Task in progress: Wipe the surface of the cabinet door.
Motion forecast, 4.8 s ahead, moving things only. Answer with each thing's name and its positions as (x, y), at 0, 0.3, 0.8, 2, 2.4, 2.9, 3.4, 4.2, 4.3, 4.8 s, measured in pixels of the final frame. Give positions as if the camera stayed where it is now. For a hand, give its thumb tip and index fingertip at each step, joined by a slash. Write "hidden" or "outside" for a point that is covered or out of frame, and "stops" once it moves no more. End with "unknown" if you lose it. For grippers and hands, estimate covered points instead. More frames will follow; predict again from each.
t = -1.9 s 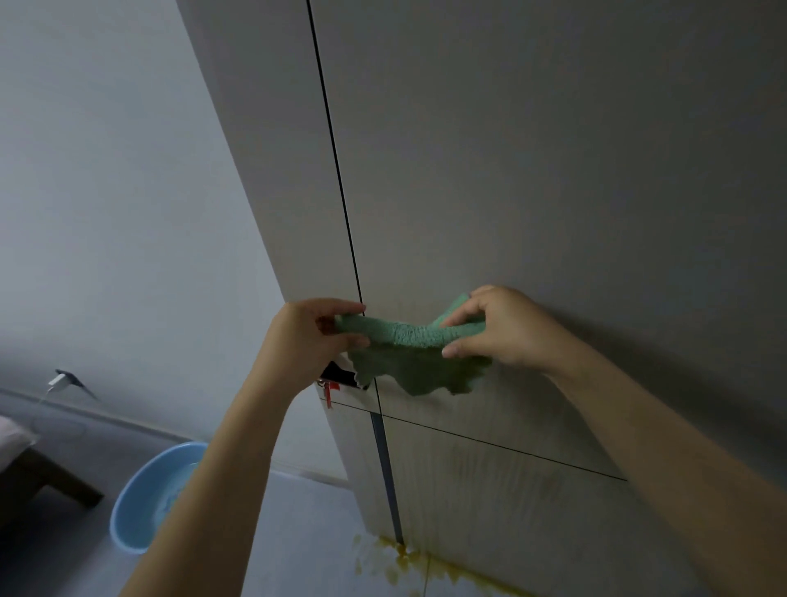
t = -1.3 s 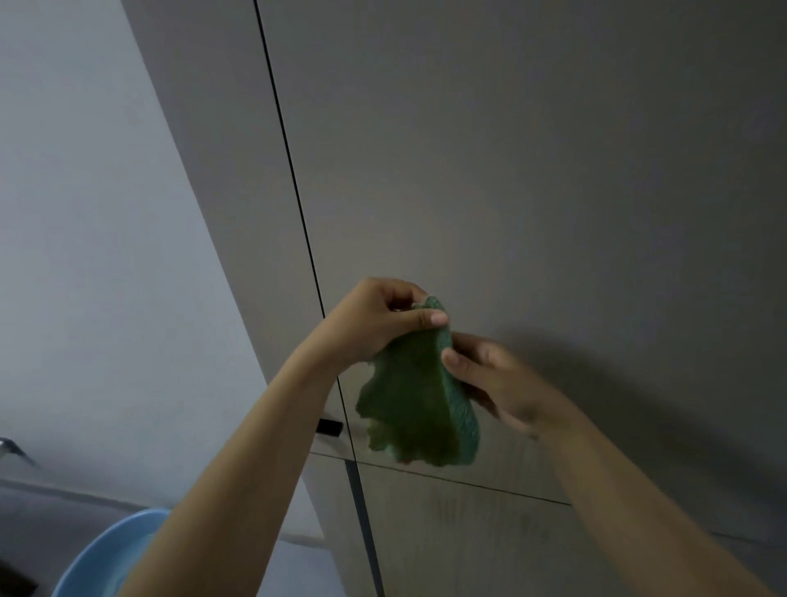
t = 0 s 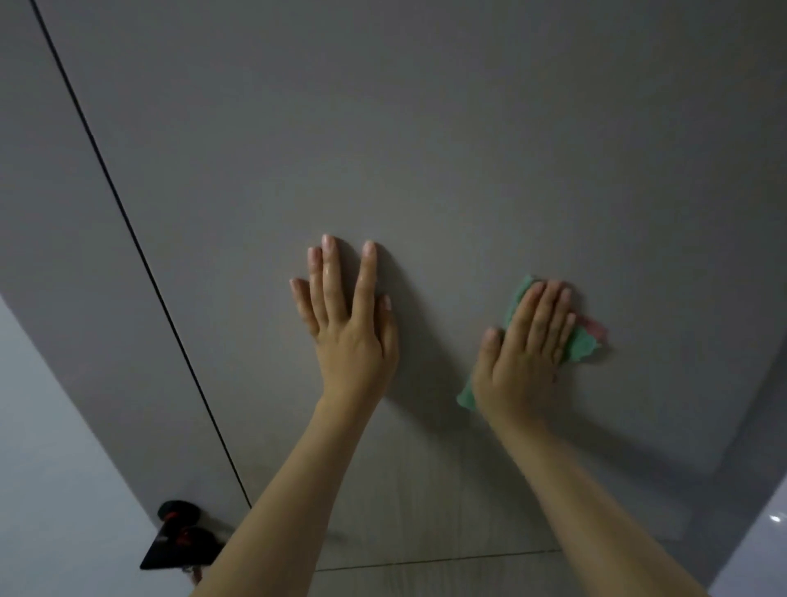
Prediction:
green and pink cleaning cloth: (531, 343) (557, 325) (680, 253) (753, 329) (709, 378) (690, 411) (733, 383) (639, 393) (598, 434) (595, 431)
left hand: (378, 288)/(360, 244) (387, 286)/(359, 241) (476, 278)/(440, 234) (625, 284)/(594, 238) (607, 347)/(583, 300) (602, 386)/(578, 334) (599, 375)/(586, 336) (500, 401)/(485, 364) (505, 410)/(487, 366) (489, 409)/(488, 371)
right hand: (502, 319)/(546, 282) (510, 309)/(536, 258) (652, 218)/(698, 170) (723, 301)/(770, 264) (673, 351)/(707, 311) (650, 394)/(656, 351) (718, 368)/(748, 323) (602, 404)/(616, 340) (545, 449)/(536, 404) (542, 440)/(530, 397)

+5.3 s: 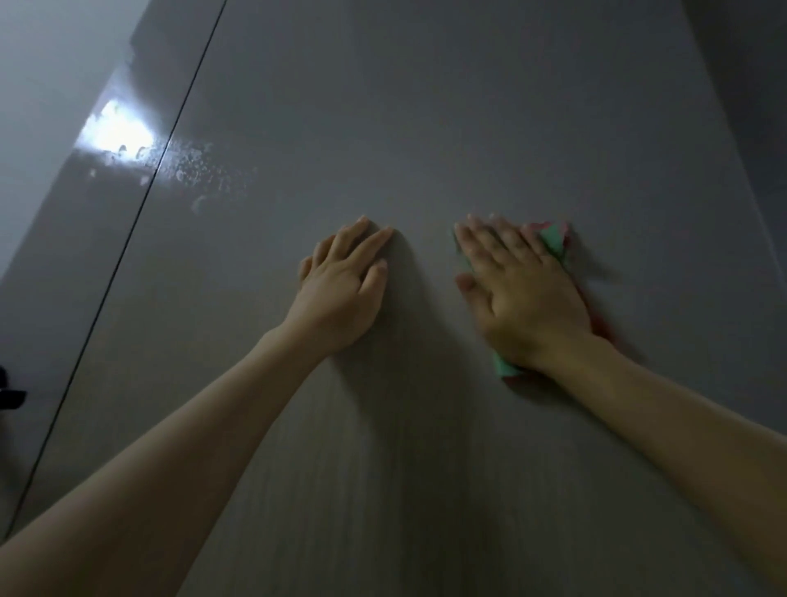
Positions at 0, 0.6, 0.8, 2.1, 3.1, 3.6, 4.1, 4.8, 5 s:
green and pink cleaning cloth: (531, 299) (483, 389) (514, 336) (203, 420) (165, 297) (94, 291) (60, 315) (120, 342) (133, 462)
left hand: (383, 256)/(389, 222) (326, 307)/(319, 261) (322, 308)/(319, 263) (34, 369)/(60, 351) outside/(29, 328) outside outside outside/(8, 340) outside/(16, 347)
right hand: (462, 272)/(464, 227) (413, 378)/(400, 326) (448, 306)/(448, 260) (149, 419)/(168, 357) (88, 287)/(92, 241) (11, 306)/outside outside (48, 350)/(39, 305) (59, 488)/(51, 441)

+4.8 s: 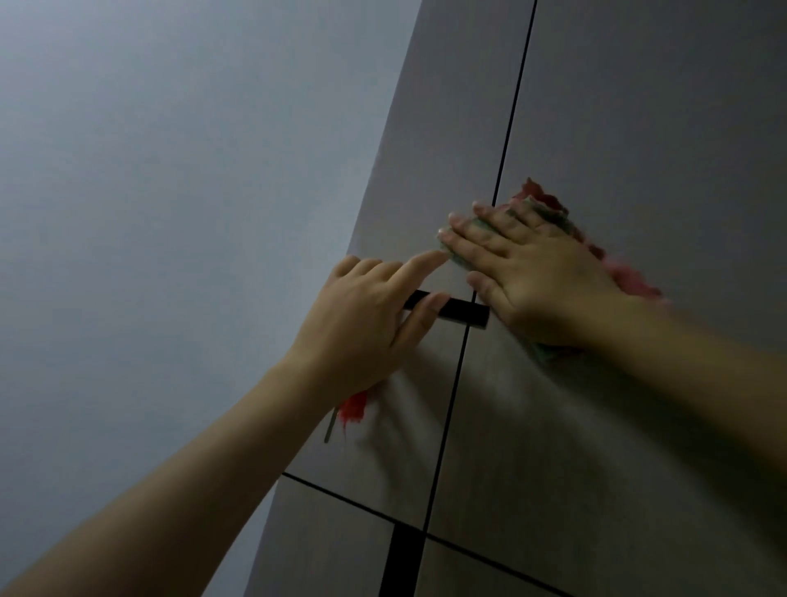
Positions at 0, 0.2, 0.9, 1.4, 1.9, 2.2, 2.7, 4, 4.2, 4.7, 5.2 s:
green and pink cleaning cloth: (551, 265) (595, 402) (484, 455) (461, 533) (431, 543) (390, 576) (522, 539) (681, 467) (628, 452) outside outside
left hand: (445, 281)/(439, 250) (439, 289)/(443, 258) (439, 287)/(442, 259) (435, 288)/(442, 263) (437, 289)/(440, 264) (436, 289)/(436, 269) (444, 293)/(429, 281) (443, 289)/(429, 293) (488, 304)/(477, 290) (631, 385)/(614, 316) (626, 384)/(612, 315)
right hand: (467, 266)/(445, 217) (497, 412)/(462, 361) (395, 449)/(391, 390) (366, 555)/(357, 476) (332, 551)/(329, 475) outside/(284, 532) (422, 516)/(416, 445) (560, 427)/(575, 350) (511, 427)/(532, 355) (681, 519)/(670, 427) outside

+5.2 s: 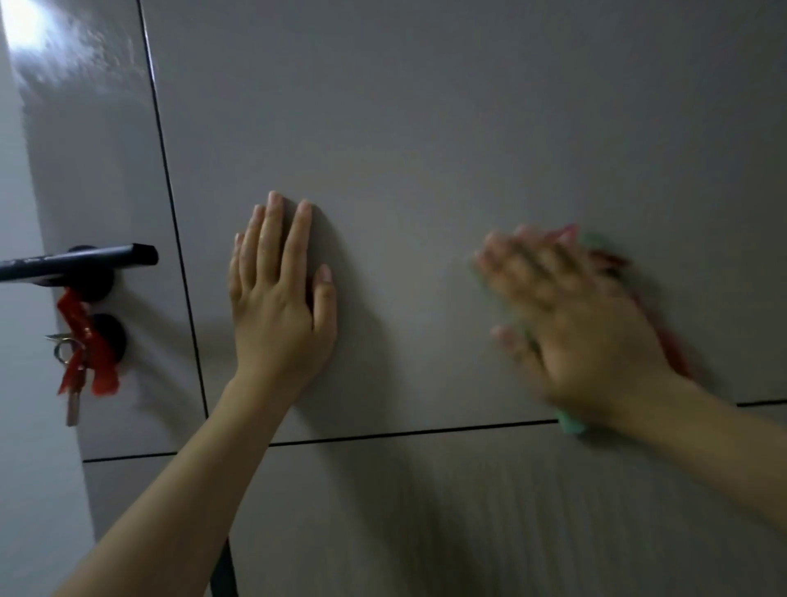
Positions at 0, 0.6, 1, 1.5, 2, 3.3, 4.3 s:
green and pink cleaning cloth: (585, 322) (695, 267) (751, 244) outside outside outside outside
left hand: (318, 263)/(296, 206) (451, 244)/(432, 187) (466, 241)/(432, 186) (551, 242)/(520, 173) (639, 240)/(609, 172) (664, 251)/(634, 169) (591, 355)/(519, 263)
right hand: (494, 318)/(483, 248) (619, 223)/(664, 156) (667, 203)/(708, 133) (717, 211)/(771, 146) (747, 262)/(775, 195) outside outside

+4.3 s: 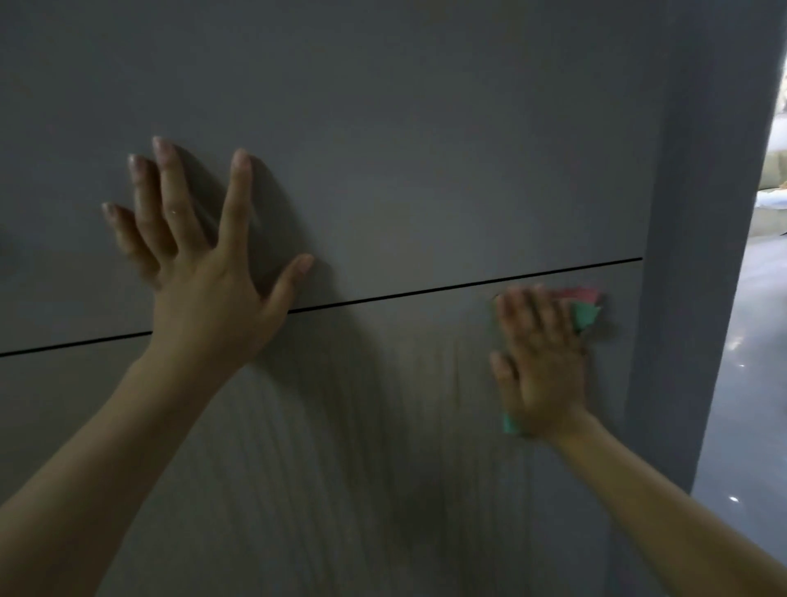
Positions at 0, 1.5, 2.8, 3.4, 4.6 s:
green and pink cleaning cloth: (545, 351) (359, 387) (229, 397) (135, 349) outside
left hand: (310, 246)/(236, 147) (241, 251)/(195, 166) outside outside outside
right hand: (492, 343)/(500, 287) (290, 393)/(285, 334) (168, 416)/(145, 350) (66, 356)/(71, 276) outside

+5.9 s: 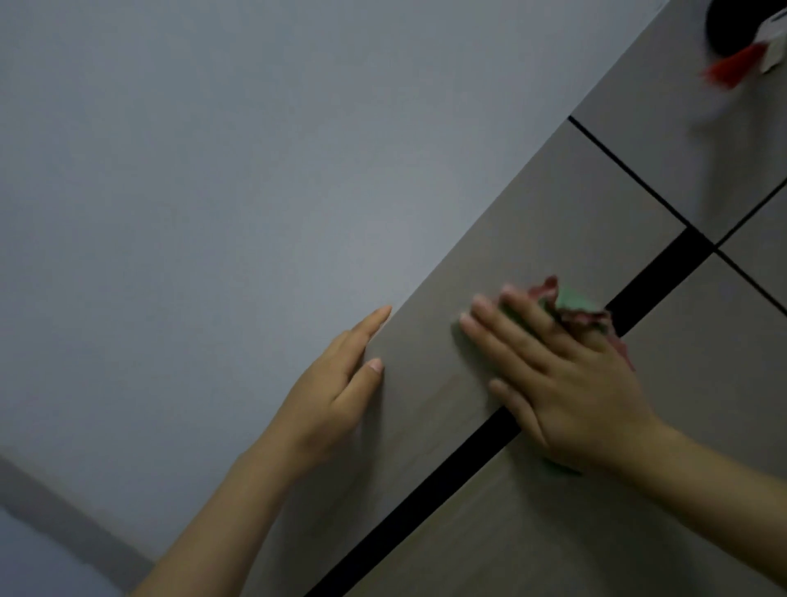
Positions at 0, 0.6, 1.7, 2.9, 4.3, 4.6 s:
green and pink cleaning cloth: (561, 363) (488, 363) (453, 481) (391, 506) (670, 475) (598, 550)
left hand: (380, 355)/(390, 307) (345, 383)/(358, 344) (310, 403)/(341, 380) (264, 460)/(278, 434) (435, 471)/(397, 393) (474, 477)/(435, 398)
right hand: (489, 365)/(470, 301) (422, 360)/(427, 290) (398, 493)/(372, 434) (329, 508)/(323, 444) (601, 436)/(619, 374) (542, 532)/(532, 473)

